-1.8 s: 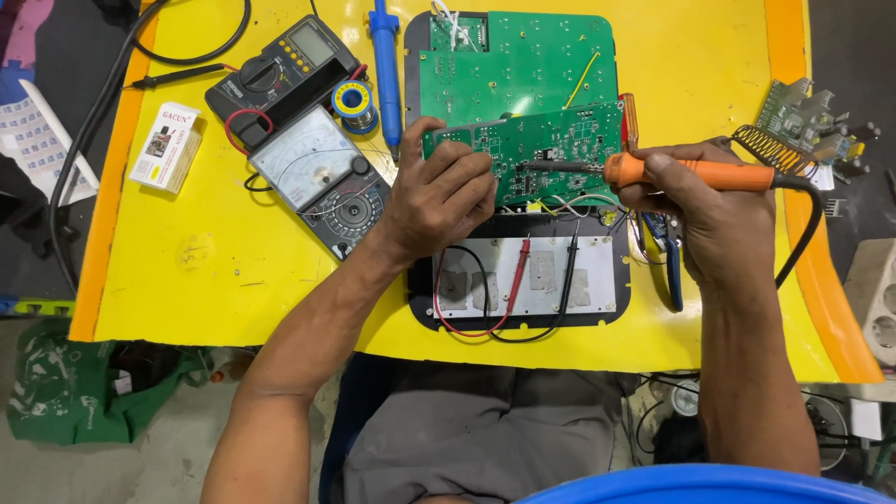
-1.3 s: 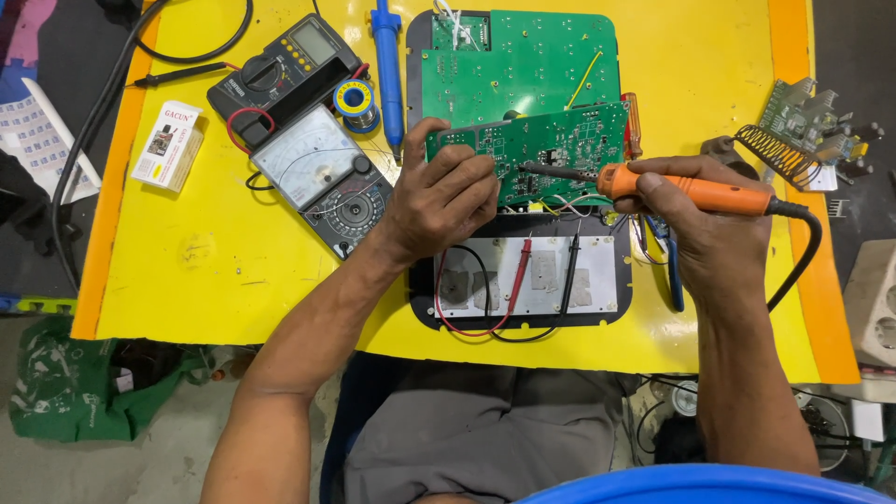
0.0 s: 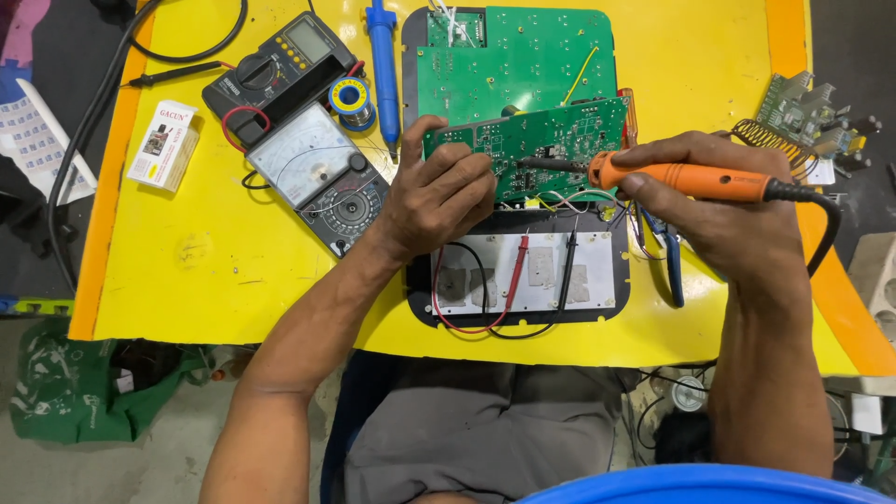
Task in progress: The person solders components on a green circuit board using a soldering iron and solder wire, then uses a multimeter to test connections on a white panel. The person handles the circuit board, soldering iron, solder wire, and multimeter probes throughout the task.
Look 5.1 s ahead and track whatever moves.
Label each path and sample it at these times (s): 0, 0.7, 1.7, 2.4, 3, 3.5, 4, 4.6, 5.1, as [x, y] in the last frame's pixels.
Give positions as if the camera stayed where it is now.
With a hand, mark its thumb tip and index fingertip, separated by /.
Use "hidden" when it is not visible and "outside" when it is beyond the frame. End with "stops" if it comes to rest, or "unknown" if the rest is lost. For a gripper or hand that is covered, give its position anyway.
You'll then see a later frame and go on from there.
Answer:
orange soldering iron: [658, 176] [664, 192] [639, 233] [630, 238] [595, 270] [580, 272] [560, 279] [570, 279] hidden
narrow green circuit board: [525, 154] [525, 154] [525, 153] [525, 151] [526, 151] [525, 150] [526, 150] [526, 151] [494, 153]
left hand: [498, 175]/[486, 181] [495, 170]/[485, 180] [488, 166]/[489, 170] [486, 160]/[480, 163] [486, 158]/[482, 159] [484, 155]/[481, 158] [485, 155]/[479, 159] [486, 156]/[482, 159] [436, 121]/[432, 124]
right hand: [620, 183]/[622, 157] [642, 183]/[640, 168] [623, 225]/[627, 208] [610, 235]/[615, 214] [568, 263]/[572, 250] [558, 267]/[556, 258] [537, 272]/[527, 262] [553, 271]/[551, 261] outside

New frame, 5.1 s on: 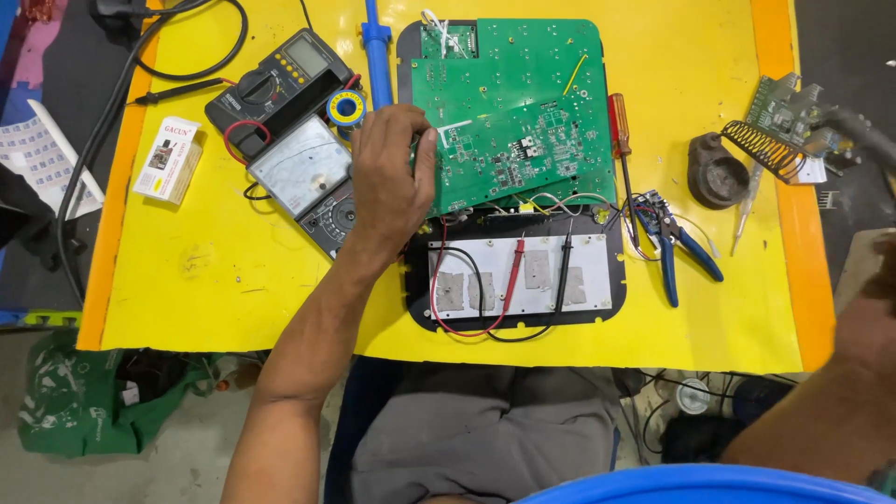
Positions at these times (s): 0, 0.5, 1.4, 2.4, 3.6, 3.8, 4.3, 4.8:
orange soldering iron: hidden hidden [640, 206] [644, 206] [646, 119] [645, 127] [664, 144] [651, 166]
narrow green circuit board: [487, 160] [486, 158] [518, 161] stops
left hand: [430, 130]/[426, 133] [465, 215]/[421, 113] [455, 213]/[450, 121] [461, 208]/[453, 126] stops

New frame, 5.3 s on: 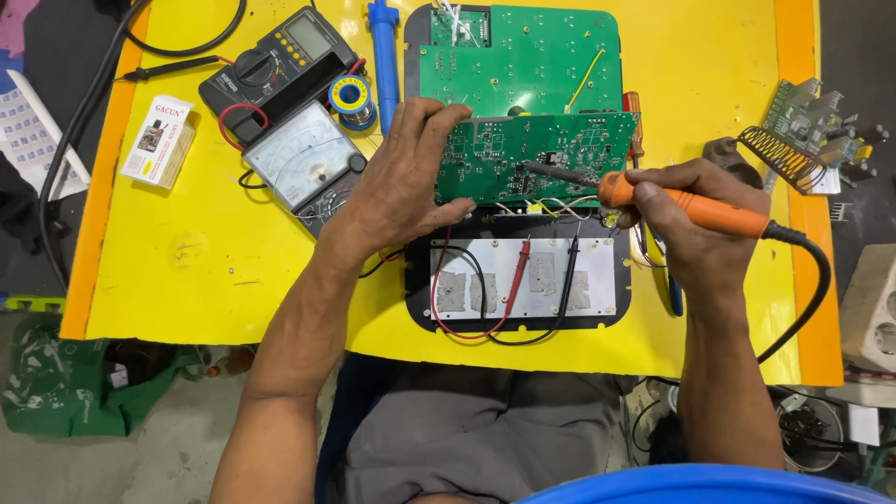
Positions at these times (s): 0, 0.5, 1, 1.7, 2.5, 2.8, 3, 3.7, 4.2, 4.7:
orange soldering iron: [664, 203] [657, 239] [626, 255] [571, 281] [591, 281] [584, 276] [570, 281] [523, 287] stops
right hand: [636, 183]/[636, 179] [634, 223]/[636, 213] [601, 243]/[605, 231] [556, 266]/[549, 268] [565, 273]/[566, 263] [559, 265]/[559, 255] [551, 269]/[549, 261] [509, 272]/[506, 260] [508, 278]/[510, 266] [516, 274]/[517, 262]

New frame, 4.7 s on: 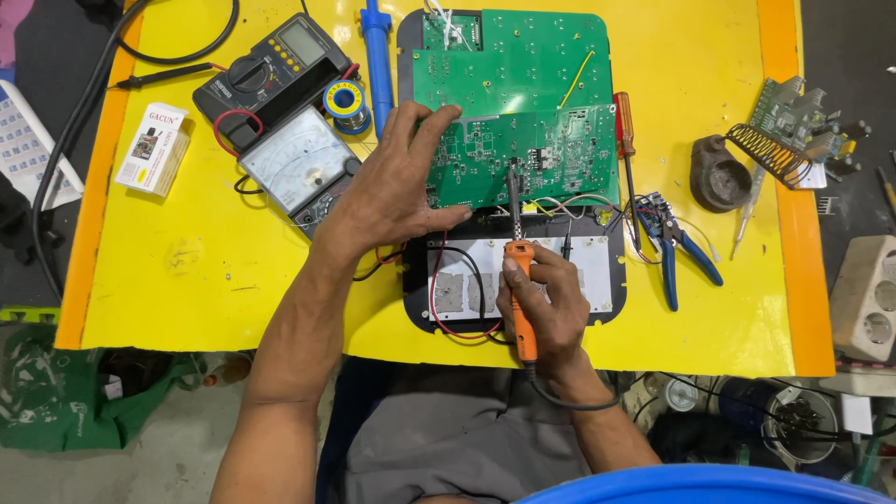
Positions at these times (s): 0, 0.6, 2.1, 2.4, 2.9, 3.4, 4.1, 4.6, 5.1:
orange soldering iron: [521, 287] [524, 286] [553, 228] [588, 192] [551, 169] [575, 181] [565, 281] [562, 279] [557, 276]
narrow green circuit board: [518, 157] [519, 157] [497, 152] [493, 156] [503, 162] stops
left hand: [469, 214]/[458, 111] [469, 215]/[456, 114] [492, 208]/[488, 202] [444, 126]/[432, 138] [457, 135]/[449, 153] [474, 156]/[459, 170] [480, 171]/[464, 185] stops
right hand: [512, 273]/[512, 261] [509, 270]/[514, 258] [531, 220]/[550, 205] [554, 194]/[571, 162] [529, 180]/[532, 141] [548, 195]/[561, 158] [544, 272]/[544, 251] [537, 270]/[539, 248] [533, 267]/[534, 248]

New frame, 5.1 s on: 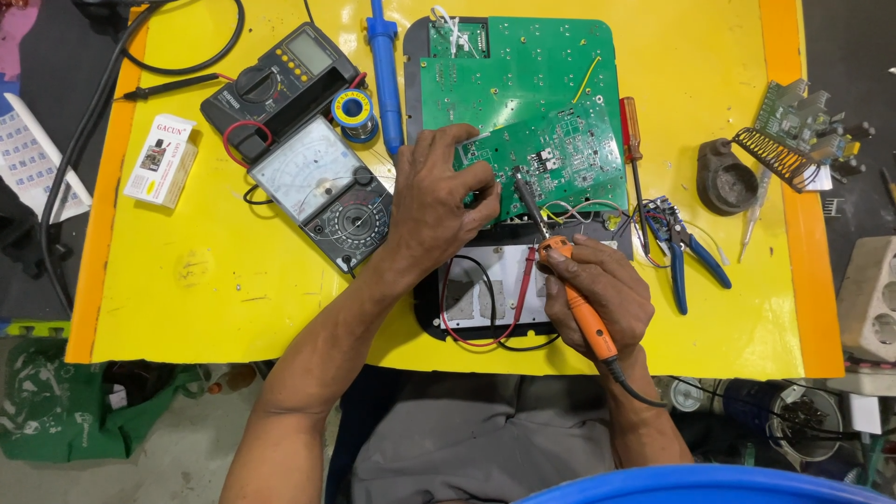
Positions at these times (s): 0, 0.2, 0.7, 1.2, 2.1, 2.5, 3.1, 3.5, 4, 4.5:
orange soldering iron: [573, 286] [575, 287] [573, 285] [563, 296] [734, 290] [895, 263] [885, 252] [880, 249] [845, 219] [845, 219]
narrow green circuit board: [519, 168] [521, 168] [522, 168] [523, 167] [508, 174] [473, 166] [512, 164] stops
left hand: [494, 180]/[478, 197] [494, 180]/[478, 196] [495, 181]/[480, 196] [499, 186]/[482, 202] [485, 172]/[469, 174] [474, 179]/[478, 163] [517, 170]/[513, 155] [533, 163]/[519, 161] [535, 159]/[528, 162] [549, 287]/[554, 282]
right hand: [548, 277]/[548, 257] [551, 278]/[550, 257] [546, 278]/[547, 256] [535, 282]/[535, 261] [729, 272]/[741, 254] outside/[893, 238] outside/[886, 226] outside/[883, 224] [796, 230]/[803, 208] [590, 285]/[586, 268]

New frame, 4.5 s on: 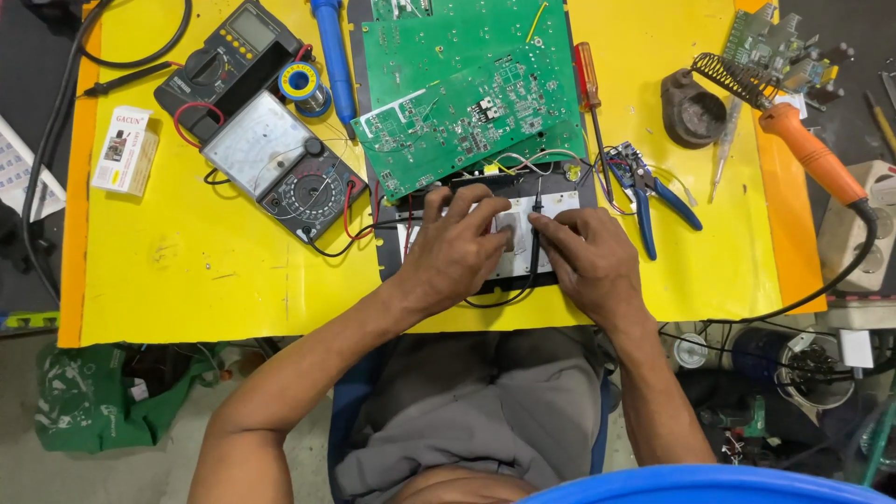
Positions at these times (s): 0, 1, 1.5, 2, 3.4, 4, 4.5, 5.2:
red multimeter probe: [480, 242] [494, 267] [449, 330] [475, 289] [479, 281] stops
black multimeter probe: [535, 228] [534, 278] [546, 323] [540, 316] [535, 314] stops
left hand: [501, 243]/[504, 237] [476, 240]/[488, 236] [473, 303]/[475, 269] [497, 282]/[501, 263] [499, 269]/[502, 254] stops
right hand: [543, 238]/[537, 221] [552, 256]/[546, 248] [544, 275]/[542, 263] [528, 274]/[534, 257] [514, 277]/[516, 259] stops

